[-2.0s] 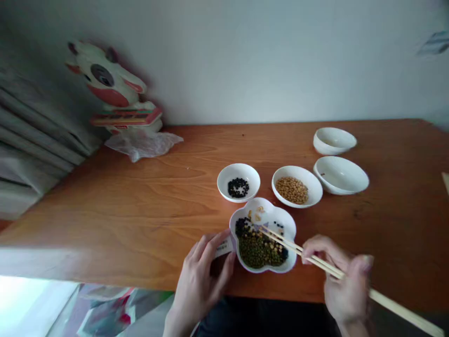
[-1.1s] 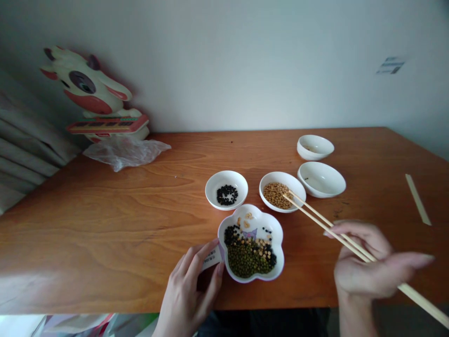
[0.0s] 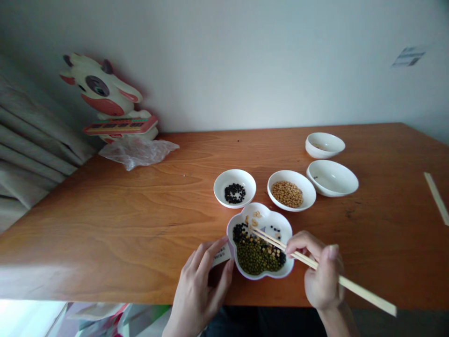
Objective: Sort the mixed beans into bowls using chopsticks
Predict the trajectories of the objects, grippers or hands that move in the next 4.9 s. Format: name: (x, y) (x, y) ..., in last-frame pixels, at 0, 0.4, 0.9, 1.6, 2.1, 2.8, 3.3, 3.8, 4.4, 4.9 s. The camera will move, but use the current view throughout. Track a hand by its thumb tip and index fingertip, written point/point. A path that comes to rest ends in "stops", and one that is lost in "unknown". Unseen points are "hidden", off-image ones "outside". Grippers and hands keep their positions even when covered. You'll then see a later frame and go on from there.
pair of wooden chopsticks: (310, 263) (313, 264) (316, 268) (327, 269) (358, 239) (314, 254) (332, 263) (314, 259) (296, 255) (305, 259)
right hand: (335, 252)/(287, 260) (351, 260)/(291, 262) (352, 263)/(293, 263) (369, 267)/(300, 264) outside/(355, 239) (334, 239)/(291, 250) (386, 262)/(308, 259) unknown

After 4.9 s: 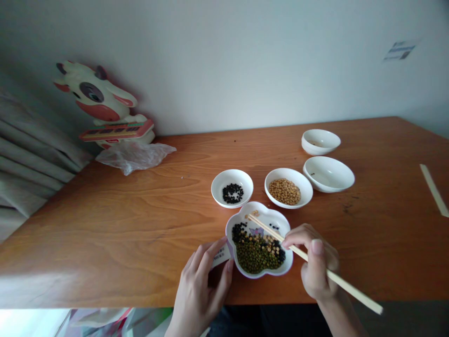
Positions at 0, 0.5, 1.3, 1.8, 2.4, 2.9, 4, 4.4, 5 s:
pair of wooden chopsticks: (303, 255) (320, 269) (311, 256) (315, 258) (312, 253) (310, 237) (320, 236) (320, 243) (310, 247)
right hand: (310, 243)/(284, 251) (332, 253)/(297, 264) (330, 245)/(291, 252) (334, 247)/(293, 252) (334, 242)/(293, 249) (320, 216)/(293, 236) (326, 213)/(301, 235) (352, 227)/(300, 240) (322, 233)/(289, 242)

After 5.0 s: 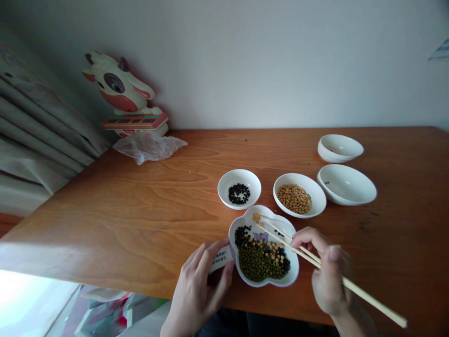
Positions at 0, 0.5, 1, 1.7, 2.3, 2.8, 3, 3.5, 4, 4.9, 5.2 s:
pair of wooden chopsticks: (318, 263) (321, 260) (319, 240) (316, 225) (317, 233) (319, 235) (326, 246) (368, 230) (325, 262) (336, 265) (324, 257)
right hand: (334, 251)/(294, 254) (331, 244)/(297, 253) (323, 219)/(296, 239) (311, 202)/(293, 228) (322, 213)/(294, 235) (315, 215)/(295, 237) (329, 225)/(298, 245) outside/(372, 231) (333, 241)/(299, 255) (354, 245)/(307, 256) (332, 238)/(298, 253)

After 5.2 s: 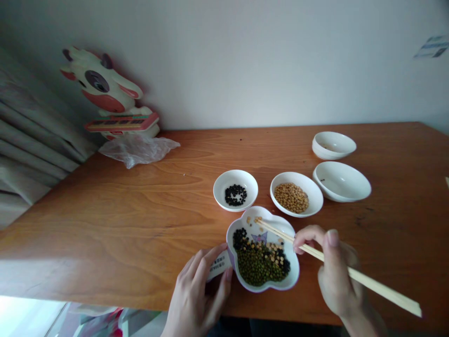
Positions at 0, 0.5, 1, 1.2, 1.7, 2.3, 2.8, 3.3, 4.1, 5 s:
pair of wooden chopsticks: (324, 257) (326, 263) (329, 254) (337, 262) (368, 236) (341, 273) (315, 258) (321, 262) (362, 282) (318, 258)
right hand: (332, 238)/(298, 254) (335, 242)/(298, 256) (330, 231)/(299, 248) (343, 237)/(305, 254) (420, 233)/(358, 232) (321, 247)/(313, 269) (303, 237)/(294, 259) (313, 241)/(300, 261) (341, 245)/(331, 274) (310, 236)/(294, 257)

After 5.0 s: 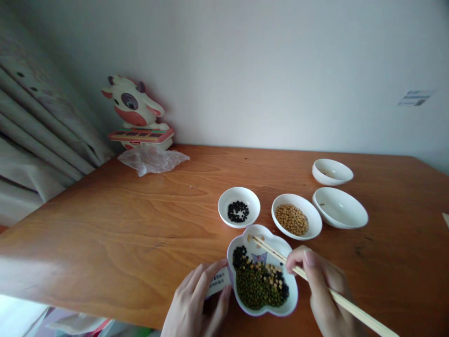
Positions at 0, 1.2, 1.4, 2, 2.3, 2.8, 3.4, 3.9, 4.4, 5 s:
pair of wooden chopsticks: (316, 283) (315, 275) (314, 274) (320, 287) (319, 283) (328, 300) (330, 296) (327, 289) (323, 283) (351, 292)
right hand: (308, 258)/(293, 280) (315, 250)/(294, 273) (309, 248)/(293, 274) (315, 256)/(297, 286) (314, 256)/(297, 284) (338, 276)/(304, 295) (347, 275)/(304, 289) (339, 266)/(303, 285) (330, 261)/(298, 281) (399, 284)/(331, 288)

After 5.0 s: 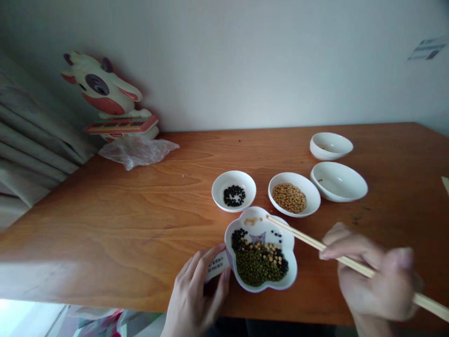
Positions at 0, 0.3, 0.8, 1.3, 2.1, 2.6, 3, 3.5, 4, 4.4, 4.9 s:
pair of wooden chopsticks: (351, 264) (365, 233) (317, 250) (324, 256) (318, 259) (320, 258) (313, 255) (325, 260) (319, 256) (319, 256) (363, 242)
right hand: (403, 252)/(330, 261) (448, 235)/(355, 230) (332, 230)/(292, 248) (357, 243)/(301, 254) (347, 247)/(294, 253) (336, 238)/(292, 252) (323, 235)/(288, 250) (349, 243)/(296, 254) (345, 242)/(293, 251) (335, 236)/(292, 250) outside/(356, 243)

